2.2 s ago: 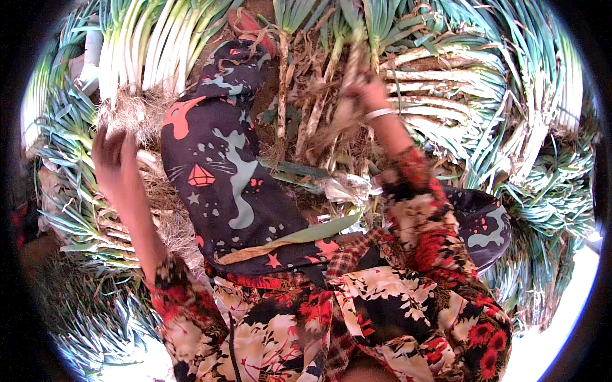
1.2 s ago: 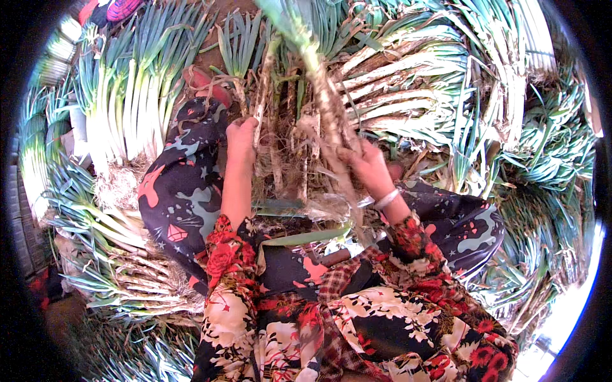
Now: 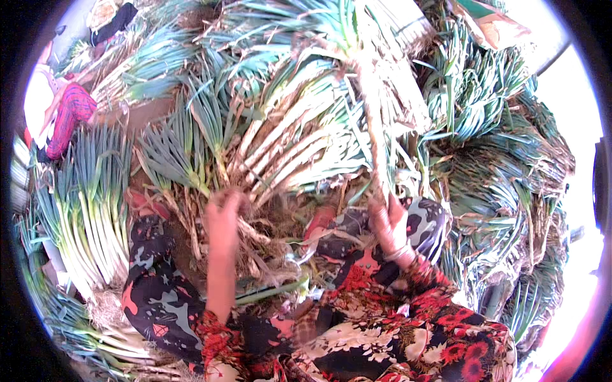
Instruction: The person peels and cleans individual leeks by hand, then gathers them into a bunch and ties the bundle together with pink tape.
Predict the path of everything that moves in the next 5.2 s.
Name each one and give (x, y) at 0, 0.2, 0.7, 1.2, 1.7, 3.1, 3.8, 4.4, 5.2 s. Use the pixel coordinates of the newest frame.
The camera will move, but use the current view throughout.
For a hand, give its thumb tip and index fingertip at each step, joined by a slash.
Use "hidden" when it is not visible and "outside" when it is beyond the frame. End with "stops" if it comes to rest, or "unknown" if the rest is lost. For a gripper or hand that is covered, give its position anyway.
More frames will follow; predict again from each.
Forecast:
leek with dirty stalk: (371, 119) (316, 138) (180, 187) outside outside hidden hidden hidden hidden
thick leek with broad leaves: (218, 202) (217, 208) hidden hidden hidden (199, 212) (187, 209) (187, 205) (182, 207)
left hand: (240, 190)/(243, 188) (296, 198)/(299, 195) (202, 236)/(189, 225) outside outside (156, 149)/(160, 142) (142, 140)/(150, 137) (138, 132)/(144, 131) (142, 136)/(151, 136)
right hand: (371, 201)/(371, 199) (341, 221)/(336, 222) (272, 267)/(268, 260) (278, 257)/(279, 257) (281, 243)/(286, 234) (255, 267)/(258, 250) (255, 259)/(258, 253) (238, 307)/(238, 298) (183, 218)/(192, 216)

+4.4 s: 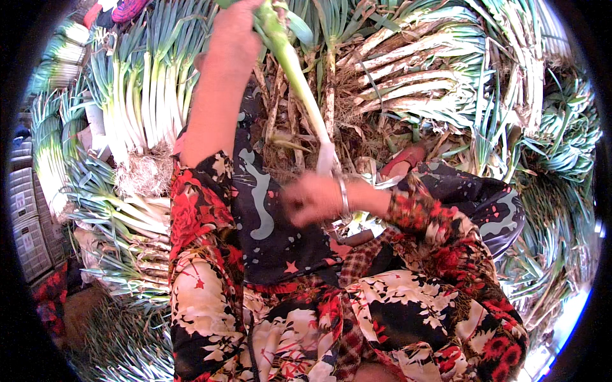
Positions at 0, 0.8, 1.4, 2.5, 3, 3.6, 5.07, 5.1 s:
thick leek with broad leaves: (298, 84) (300, 75) (312, 81) (296, 112) (307, 103) (278, 75) (317, 94) (318, 94)
left hand: outside outside/(280, 0) outside (289, 24)/(286, 10) (268, 1)/(269, 3) (243, 16)/(250, 23) (305, 32)/(308, 40) (307, 34)/(309, 41)
right hand: (301, 212)/(304, 202) (293, 94)/(302, 96) (320, 67)/(308, 68) (325, 145)/(330, 140) (340, 151)/(329, 148) (382, 251)/(382, 242) (332, 149)/(325, 143) (330, 146)/(330, 135)

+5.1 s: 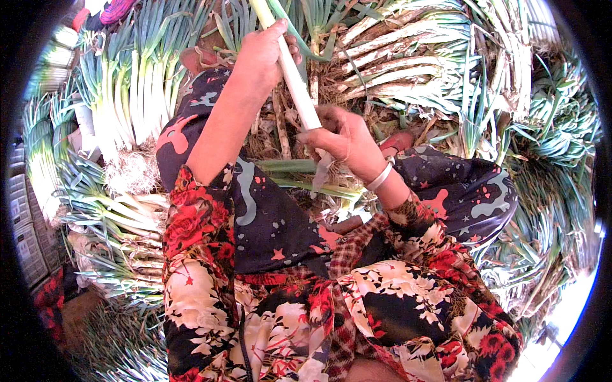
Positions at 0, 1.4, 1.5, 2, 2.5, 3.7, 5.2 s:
thick leek with broad leaves: (290, 72) (156, 47) (103, 61) (119, 106) (100, 101) hidden hidden
leek with mottled stalk: (298, 70) (298, 70) (298, 70) (326, 70) (306, 71) (158, 267) hidden
left hand: (284, 21)/(287, 29) (152, 121)/(134, 104) (117, 96)/(107, 88) (130, 141)/(120, 135) outside (173, 268)/(171, 276) (289, 51)/(288, 52)

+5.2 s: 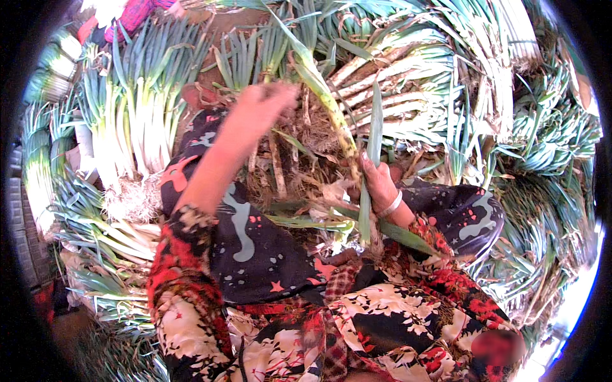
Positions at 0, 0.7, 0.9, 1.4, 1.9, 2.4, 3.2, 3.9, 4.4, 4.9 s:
leek with withered leaves: (333, 110) (304, 120) (301, 117) (287, 106) (293, 109) (287, 123) (267, 111) (285, 101) (293, 113) (269, 107)
left hand: (291, 94)/(289, 94) (311, 94)/(307, 80) (313, 97)/(311, 81) (271, 61)/(272, 51) (278, 49)/(276, 49) (283, 56)/(288, 56) (244, 32)/(255, 37) (276, 50)/(269, 41) (281, 50)/(281, 37) (212, 26)/(223, 32)
right hand: (365, 156)/(349, 168) (331, 103)/(326, 99) (328, 84)/(323, 90) (333, 145)/(330, 147) (286, 142)/(303, 129) (289, 95)/(289, 84) (265, 121)/(277, 95) (316, 125)/(324, 114) (310, 89)/(308, 94) (370, 159)/(365, 156)

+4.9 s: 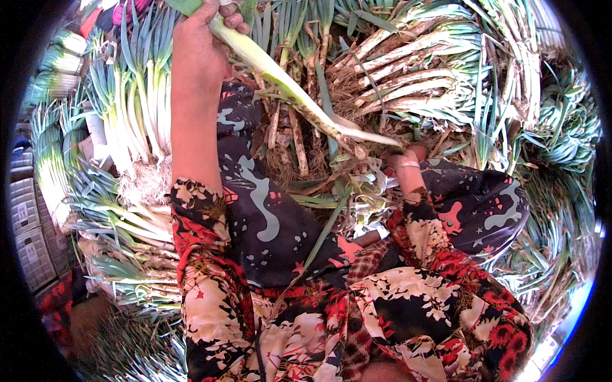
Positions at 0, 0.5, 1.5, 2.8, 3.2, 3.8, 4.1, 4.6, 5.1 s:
leek with withered leaves: (282, 81) (281, 73) (267, 97) (259, 20) (97, 67) (116, 131) (125, 108) hidden hidden
leek with dirty stalk: hidden hidden hidden hidden (309, 69) (312, 72) (339, 92) (353, 48) (116, 263)
left hand: (208, 1)/(221, 6) (250, 6)/(246, 7) (194, 14)/(188, 14) (284, 31)/(268, 19) (111, 92)/(104, 90) (128, 173)/(116, 170) (153, 124)/(138, 114) (366, 196)/(358, 179) (144, 253)/(142, 245)
right hand: (392, 132)/(386, 129) (286, 100)/(298, 83) (321, 147)/(309, 138) (285, 130)/(287, 105) (315, 168)/(320, 158) (313, 98)/(322, 87) (355, 119)/(350, 124) (365, 80)/(351, 113) (205, 113)/(199, 98)

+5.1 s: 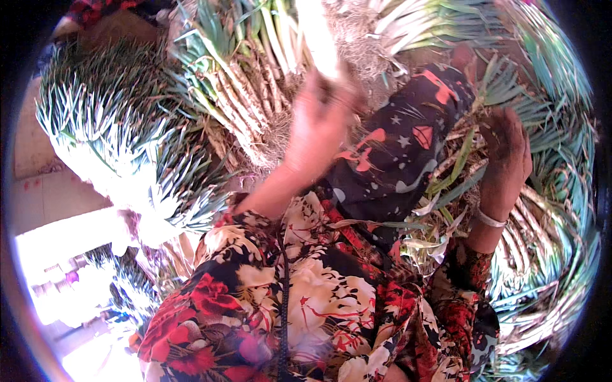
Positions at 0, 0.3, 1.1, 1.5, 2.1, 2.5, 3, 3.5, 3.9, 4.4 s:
leek with dirty stalk: (320, 43) (222, 87) hidden hidden hidden hidden hidden hidden hidden hidden
slender leek with brown stalk: hidden hidden (525, 180) (506, 168) (191, 84) (201, 111) (193, 108) (233, 99) hidden hidden
long leek with green leaves: hidden hidden hidden hidden hidden hidden (490, 143) (512, 188) (544, 185) (529, 208)
left hand: (351, 82)/(348, 75) (256, 113)/(255, 115) (325, 75)/(331, 89) (479, 208)/(471, 198) (210, 93)/(213, 104) (225, 145)/(225, 147) (220, 156)/(215, 163) (288, 80)/(286, 87) (581, 134)/(571, 111) (575, 164)/(571, 165)
right hand: (510, 130)/(506, 111) (481, 163)/(479, 167) (494, 195)/(489, 193) (415, 240)/(422, 223) (461, 176)/(457, 175) (455, 172)/(455, 176) (451, 150)/(464, 160) (497, 213)/(484, 222) (484, 231)/(474, 234) (545, 209)/(545, 205)

